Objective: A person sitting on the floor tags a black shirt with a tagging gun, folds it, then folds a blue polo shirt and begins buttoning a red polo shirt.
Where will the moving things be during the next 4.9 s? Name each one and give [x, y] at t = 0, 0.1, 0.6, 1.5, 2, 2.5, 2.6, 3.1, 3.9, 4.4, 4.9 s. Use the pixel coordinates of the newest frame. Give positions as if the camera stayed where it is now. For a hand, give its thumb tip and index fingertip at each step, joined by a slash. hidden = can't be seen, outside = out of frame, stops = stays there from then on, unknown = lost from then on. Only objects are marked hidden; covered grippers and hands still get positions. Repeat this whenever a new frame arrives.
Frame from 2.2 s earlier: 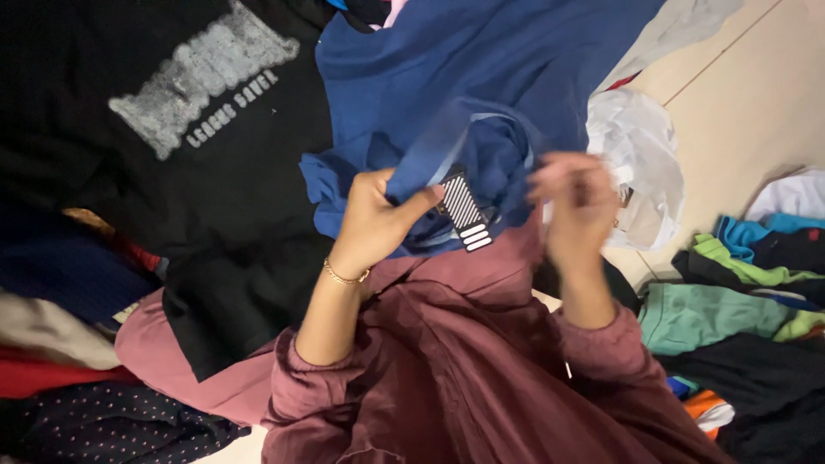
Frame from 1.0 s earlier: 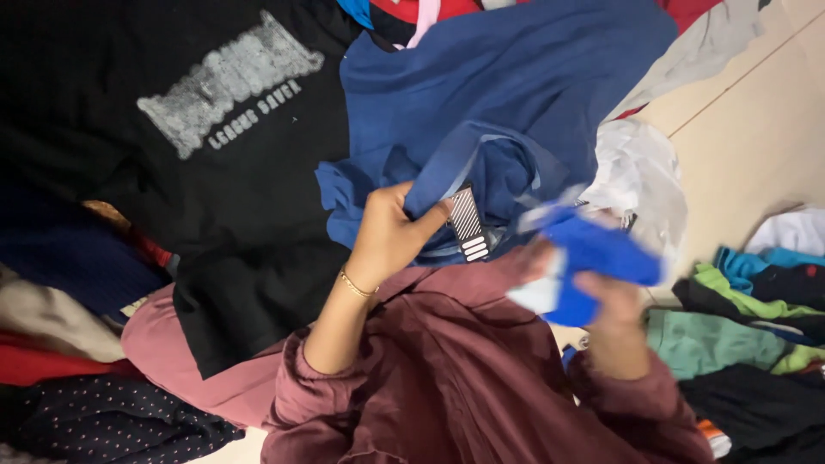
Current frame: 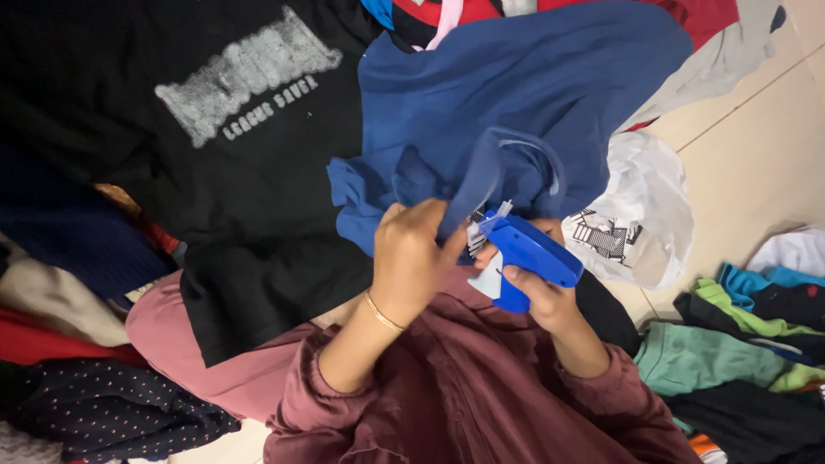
blue polo shirt: [490, 122] [488, 122] [486, 126] [489, 125] [492, 128] [493, 135] [495, 133] [507, 128] [499, 132] [490, 145] [494, 134]
blue tagging gun: [526, 258] [524, 258] [510, 267] [523, 263] [692, 229] [592, 227] stops
black-and-white striped hang tag: [476, 237] [477, 237] [473, 241] [478, 244] [467, 216] [468, 215] [470, 213] [470, 205] hidden hidden hidden
left hand: [471, 223]/[451, 225] [477, 227]/[457, 234] [467, 245]/[452, 239] [472, 227]/[455, 227] [444, 196]/[443, 200] [450, 199]/[446, 189] [448, 195]/[445, 185] [439, 178]/[439, 168] [440, 233]/[445, 227] [451, 250]/[455, 248] [410, 231]/[413, 213]
right hand: [508, 270]/[523, 240] [509, 272]/[523, 241] [494, 274]/[501, 246] [510, 266]/[490, 260] [642, 229]/[686, 211] [592, 234]/[627, 222] [607, 220]/[636, 203] [507, 251]/[519, 246] [630, 179]/[650, 177] [615, 186]/[629, 182] [627, 154]/[629, 142]

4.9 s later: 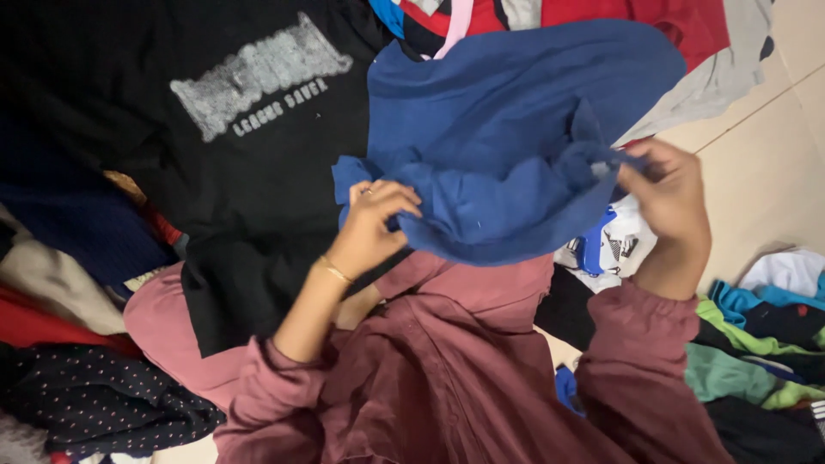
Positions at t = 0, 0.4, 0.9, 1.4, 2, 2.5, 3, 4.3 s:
blue polo shirt: [496, 142] [513, 142] [514, 128] [483, 132] [273, 302] [204, 230] [165, 38] [256, 101]
black-and-white striped hang tag: hidden [441, 149] [452, 140] [438, 70] [269, 327] [177, 103] outside outside
left hand: [411, 231]/[415, 214] [383, 147]/[381, 148] [408, 202]/[398, 159] [299, 155]/[303, 135] [40, 350]/outside outside outside [243, 232]/[203, 237]
right hand: [626, 168]/[627, 156] [643, 107]/[654, 113] [566, 124]/[599, 99] [672, 72]/[671, 59] [526, 118]/[505, 105] outside outside [374, 173]/[394, 144]

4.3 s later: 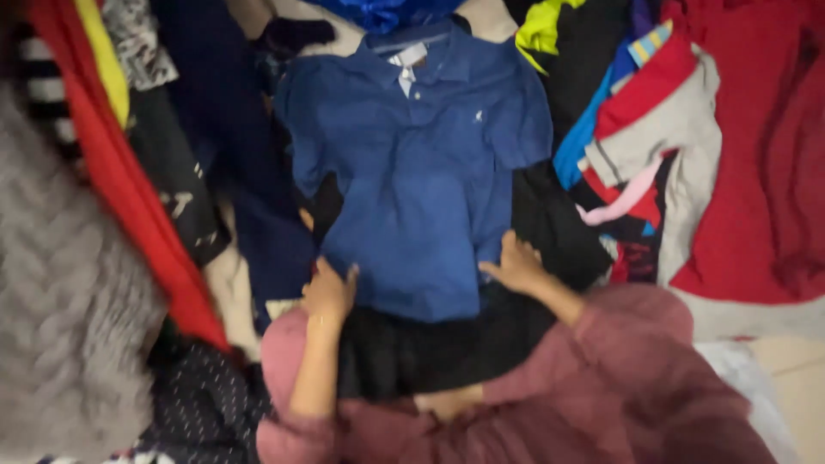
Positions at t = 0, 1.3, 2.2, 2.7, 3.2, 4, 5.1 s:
blue polo shirt: [415, 180] [427, 190] [431, 207] [432, 197] [432, 201] [419, 193] [428, 188]
left hand: [357, 273]/[322, 263] [339, 297]/[342, 278] [367, 318]/[341, 309] [343, 188]/[325, 161] [295, 164]/[283, 134] [290, 163]/[290, 133] [360, 235]/[341, 198]
right hand: [481, 267]/[504, 249] [607, 211]/[610, 212] [597, 249]/[610, 235] [534, 209]/[535, 200] [547, 108]/[538, 96] [542, 95]/[540, 75] [510, 171]/[527, 163]

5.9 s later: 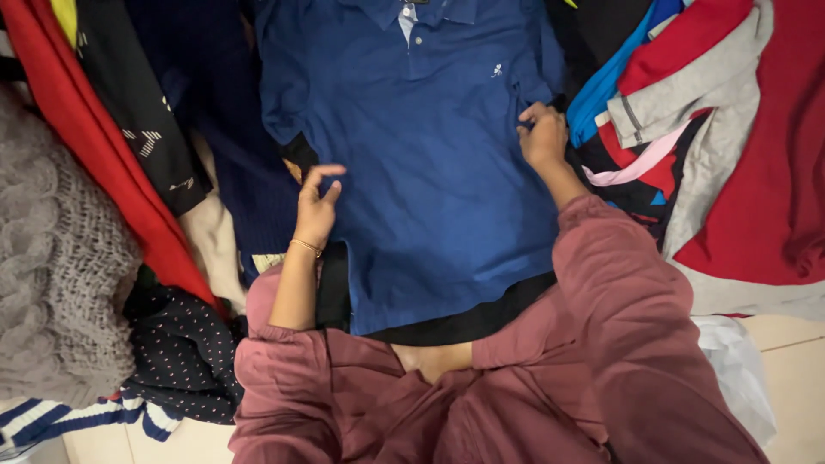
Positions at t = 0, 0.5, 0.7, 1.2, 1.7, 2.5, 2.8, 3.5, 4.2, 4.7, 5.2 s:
blue polo shirt: [425, 148] [432, 146] [433, 136] [426, 141] [429, 155] [416, 150] [428, 146] [448, 130] stops
red polo shirt with black trim: [776, 161] [776, 161] [776, 161] [776, 161] [776, 161] [776, 161] [776, 161] outside outside outside [816, 144]
left hand: [339, 185]/[339, 169] [330, 202]/[328, 151] [351, 216]/[343, 177] [376, 309]/[379, 289] [330, 317]/[343, 316] [376, 231]/[364, 189] [383, 234]/[357, 184] [530, 159]/[540, 150] [759, 179]/[738, 167] [783, 172]/[765, 180] [733, 171]/[736, 160]
right hand: [522, 130]/[525, 123] [543, 114]/[548, 90] [536, 178]/[523, 153] [551, 253]/[536, 235] [582, 251]/[573, 254] [511, 217]/[510, 188] [522, 236]/[525, 192] [805, 189]/outside [810, 164]/[824, 171] outside [824, 207]/[790, 202]

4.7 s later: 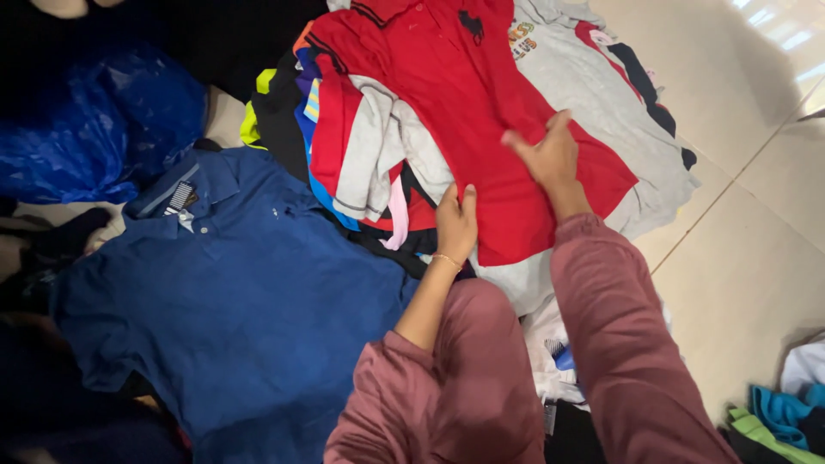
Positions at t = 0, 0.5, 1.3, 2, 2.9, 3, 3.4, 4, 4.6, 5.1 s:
red polo shirt with black trim: [496, 122] [470, 159] [463, 272] [459, 273] [489, 344] [484, 346] [460, 405] [479, 399] [442, 420] [446, 412]
left hand: [473, 188]/[476, 195] [404, 235]/[410, 220] [390, 339]/[373, 325] [363, 239]/[365, 229] [366, 358]/[379, 345] [370, 358]/[377, 340] outside/[338, 441] [356, 459]/[336, 451] [442, 367]/[439, 358] [447, 359]/[442, 349]
right hand: [518, 127]/[551, 126] [555, 166]/[544, 172] [556, 286]/[576, 273] [553, 210]/[558, 198] [636, 318]/[601, 294] [600, 317]/[597, 276] [629, 413]/[640, 354] [630, 359]/[624, 350] [457, 356]/[449, 351] [457, 352]/[449, 349]

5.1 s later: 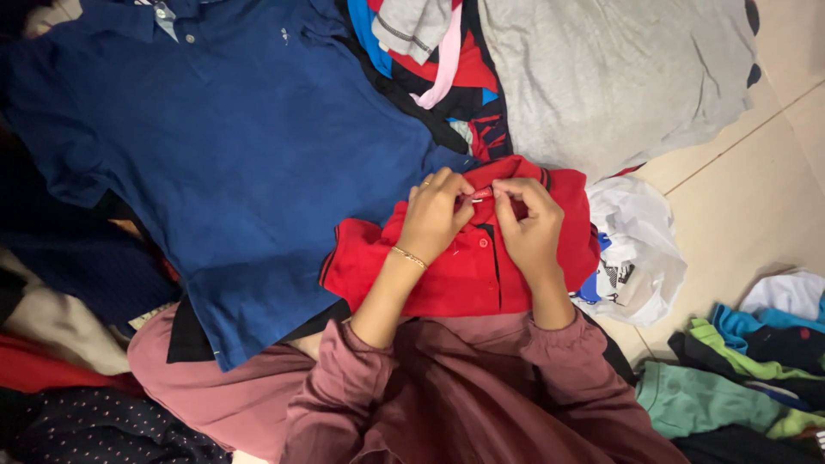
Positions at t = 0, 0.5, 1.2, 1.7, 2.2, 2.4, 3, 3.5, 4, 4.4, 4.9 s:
right hand: [498, 191]/[493, 185] [482, 203]/[483, 199] [493, 203]/[497, 202] [461, 259]/[455, 248] [450, 249]/[454, 253] [455, 250]/[459, 252] [615, 243]/[613, 246] [616, 272]/[636, 267] [621, 288]/[637, 274] [635, 294]/[648, 283] [592, 293]/[600, 289]

